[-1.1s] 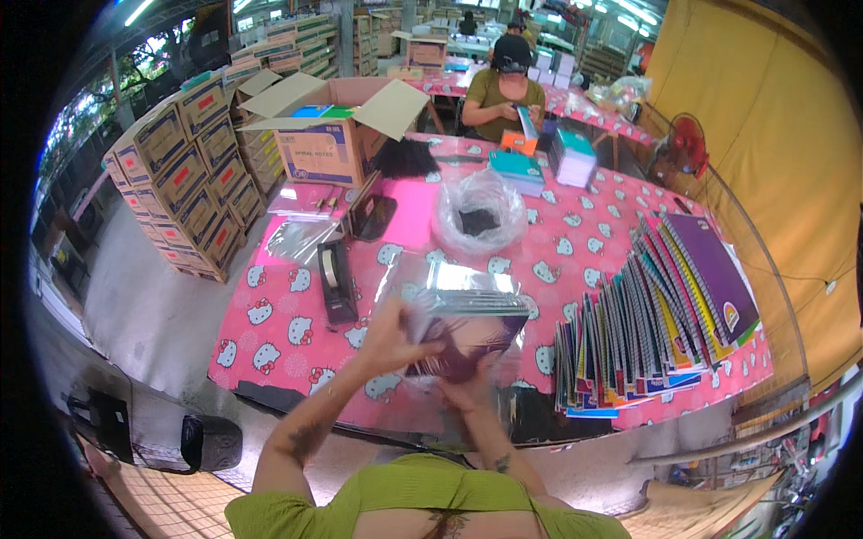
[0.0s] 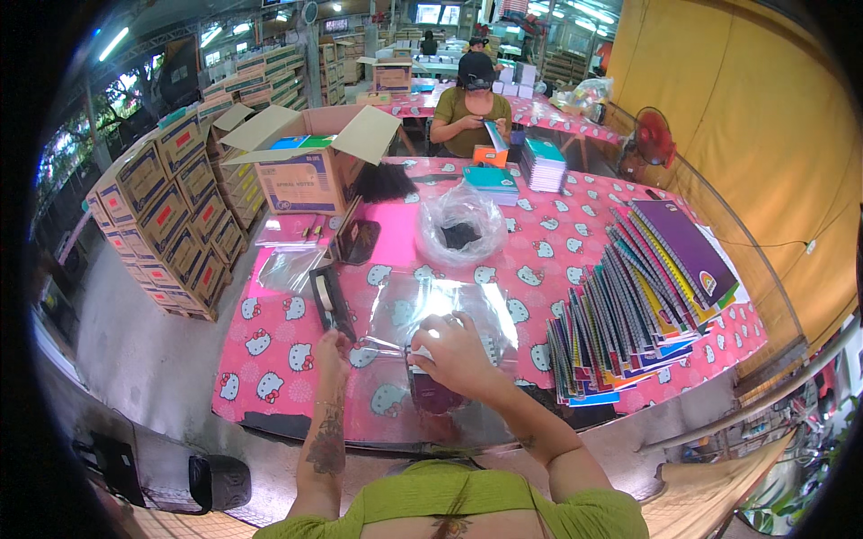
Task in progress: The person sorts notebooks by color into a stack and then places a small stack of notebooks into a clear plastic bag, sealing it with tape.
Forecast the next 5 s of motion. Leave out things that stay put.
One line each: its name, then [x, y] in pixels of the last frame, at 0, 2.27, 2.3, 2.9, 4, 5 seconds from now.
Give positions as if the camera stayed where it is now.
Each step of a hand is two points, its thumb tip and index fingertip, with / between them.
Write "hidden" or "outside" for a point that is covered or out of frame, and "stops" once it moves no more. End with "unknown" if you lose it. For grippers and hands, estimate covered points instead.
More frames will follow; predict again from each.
left hand: [329, 326]/[333, 327] [443, 337]/[447, 333] [446, 340]/[451, 332] [448, 360]/[450, 337] [429, 363]/[436, 346] [328, 319]/[329, 323]
right hand: [413, 356]/[416, 344] [463, 392]/[450, 361] [462, 391]/[449, 360] [449, 311]/[454, 298] [465, 363]/[465, 355] [460, 339]/[460, 324]

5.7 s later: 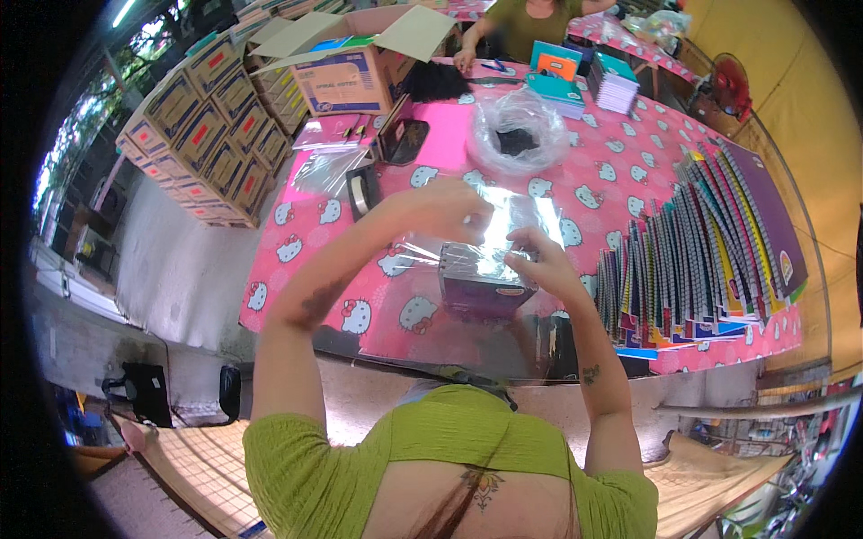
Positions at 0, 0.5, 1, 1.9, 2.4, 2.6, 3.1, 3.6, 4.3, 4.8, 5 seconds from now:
plastic-wrapped bundle of notebooks with purple cover: [484, 283] [488, 279] [293, 238] [283, 227] stops
small stack of spiral notebooks with purple and blue covers: [758, 222] [758, 222] [758, 222] [758, 222] [772, 211] [776, 212] [794, 163] [328, 263] [307, 284] [312, 283] [301, 280]
left hand: [481, 241]/[477, 225] [439, 267]/[453, 230] [271, 243]/[260, 247] [692, 249]/[746, 209] [718, 225]/[759, 188] [728, 233]/[761, 176] [750, 147]/[736, 62] [306, 297]/[289, 253] [302, 309]/[281, 270] [294, 299]/[265, 255] [326, 299]/[282, 240]
right hand: [510, 258]/[514, 241] [546, 256]/[563, 218] [521, 535]/outside [830, 270]/[820, 257] [821, 253]/[824, 220] [785, 239]/[809, 202] [833, 209]/[850, 164] [348, 282]/[368, 205] [319, 294]/[332, 237] [326, 299]/[336, 251] [326, 300]/[334, 254]

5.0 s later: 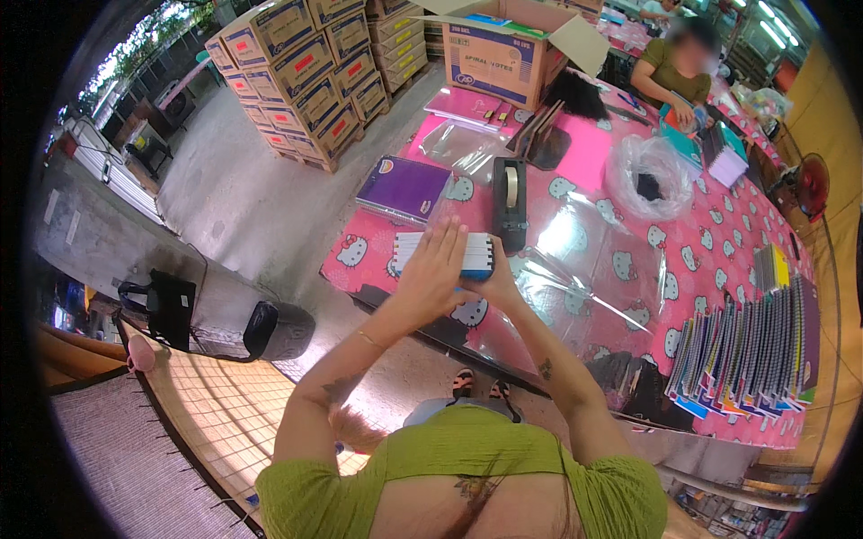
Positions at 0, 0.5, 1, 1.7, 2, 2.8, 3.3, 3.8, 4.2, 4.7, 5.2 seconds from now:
small stack of spiral notebooks with purple and blue covers: [448, 259] [461, 267] [597, 292] [592, 297] [596, 301] stops
clear plastic wrapping sheet: [572, 286] [572, 286] [572, 286] [572, 286] [572, 286] [565, 307] [563, 303] [566, 298] [563, 290] [569, 298] [578, 296]
left hand: [472, 287]/[447, 210] [452, 283]/[444, 238] [580, 276]/[569, 272] [570, 268]/[545, 268] [559, 267]/[552, 277] [520, 356]/[521, 346] [522, 347]/[523, 338] [516, 297]/[518, 288] [537, 252]/[537, 252] [610, 243]/[614, 239] [626, 248]/[630, 242]
right hand: [454, 285]/[476, 239] [460, 285]/[480, 232] [609, 351]/[638, 312] [624, 320]/[620, 316] [624, 324]/[621, 319] [588, 387]/[590, 382] [588, 383]/[595, 375] [640, 365]/[636, 361] [628, 332]/[645, 320] [567, 338]/[582, 316] [574, 336]/[587, 315]

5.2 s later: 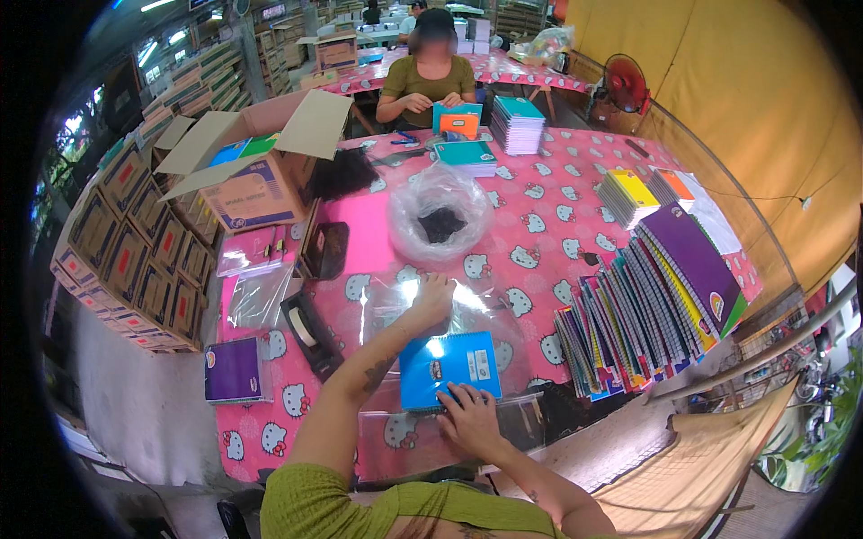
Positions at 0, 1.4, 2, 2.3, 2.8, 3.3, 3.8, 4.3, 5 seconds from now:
clear plastic wrapping sheet: [446, 354] [454, 357] [447, 374] [447, 369] [441, 371] [444, 370] [443, 371] [433, 351] [438, 364]
left hand: [450, 297]/[450, 289] [453, 384]/[458, 368] [455, 386]/[456, 368] [391, 387]/[373, 371] [317, 361]/[318, 358] [449, 370]/[438, 379] [460, 401]/[445, 394] [381, 372]/[381, 357] [321, 354]/[323, 358]
right hand: [444, 417]/[442, 394] [443, 328]/[446, 322] [469, 402]/[464, 377] [465, 403]/[466, 377] [462, 407]/[462, 380] [462, 408]/[463, 385] [450, 373]/[457, 355] [482, 302]/[472, 319] [483, 296]/[474, 268]

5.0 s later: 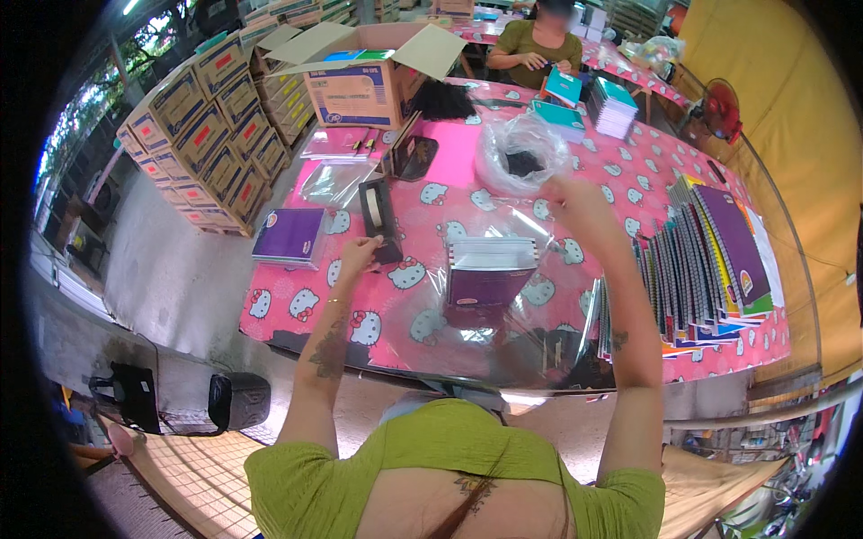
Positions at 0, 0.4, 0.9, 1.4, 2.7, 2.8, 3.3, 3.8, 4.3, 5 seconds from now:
clear plastic wrapping sheet: [491, 256] [491, 258] [494, 252] [488, 253] [471, 259] [472, 260] [488, 259] [495, 261] [488, 252] [488, 255]
left hand: [379, 238]/[379, 244] [381, 230]/[371, 225] [523, 197]/[525, 186] [397, 189]/[390, 188] [447, 233]/[453, 219] [447, 233]/[454, 221] [485, 234]/[494, 227] [510, 241]/[509, 205] [482, 226]/[465, 214] [467, 242]/[475, 224]
right hand: [548, 208]/[547, 183] [555, 227]/[556, 207] [549, 203]/[552, 189] [513, 208]/[514, 196] [454, 255]/[457, 231] [459, 255]/[462, 232] [508, 294]/[515, 250] [515, 260]/[515, 232] [489, 214]/[488, 205] [498, 224]/[494, 211]

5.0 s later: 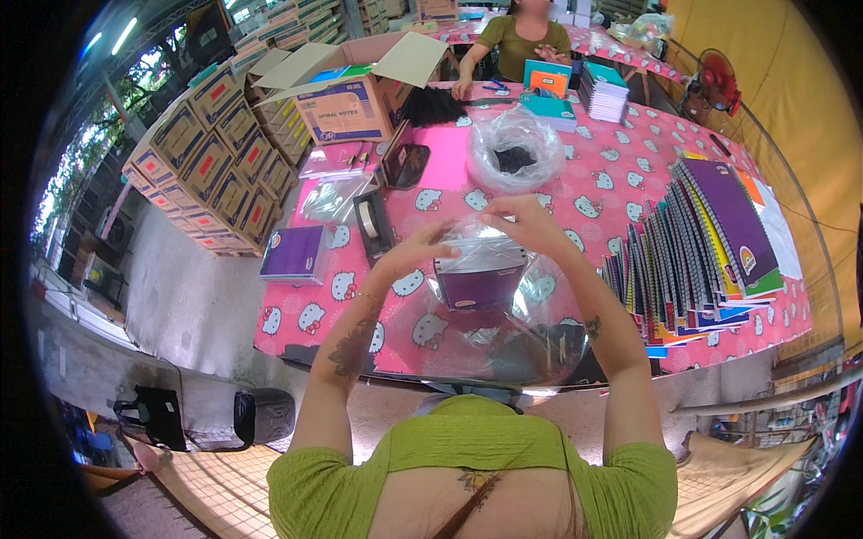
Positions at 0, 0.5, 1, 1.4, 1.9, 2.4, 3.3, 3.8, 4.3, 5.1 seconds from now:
small stack of spiral notebooks with purple and blue covers: [480, 274] [484, 281] [486, 276] [482, 278] [482, 278] [485, 279] [503, 261] [489, 287] [470, 294] [466, 294]
clear plastic wrapping sheet: [480, 256] [489, 264] [486, 262] [480, 264] [477, 265] [484, 264] [502, 261] [488, 267] [463, 279] [461, 277]
left hand: [457, 245]/[465, 226] [469, 282]/[472, 254] [477, 250]/[467, 230] [400, 220]/[397, 219] [378, 265]/[382, 264] [483, 241]/[476, 237] [474, 274]/[459, 240] [449, 247]/[446, 232] [384, 242]/[383, 243] [437, 248]/[447, 235]
right hand: [486, 224]/[482, 211] [502, 275]/[496, 259] [500, 248]/[503, 226] [496, 244]/[499, 231] [494, 243]/[497, 233] [500, 244]/[501, 231] [520, 287]/[493, 275] [523, 248]/[517, 236] [465, 268]/[467, 244] [444, 284]/[450, 257]

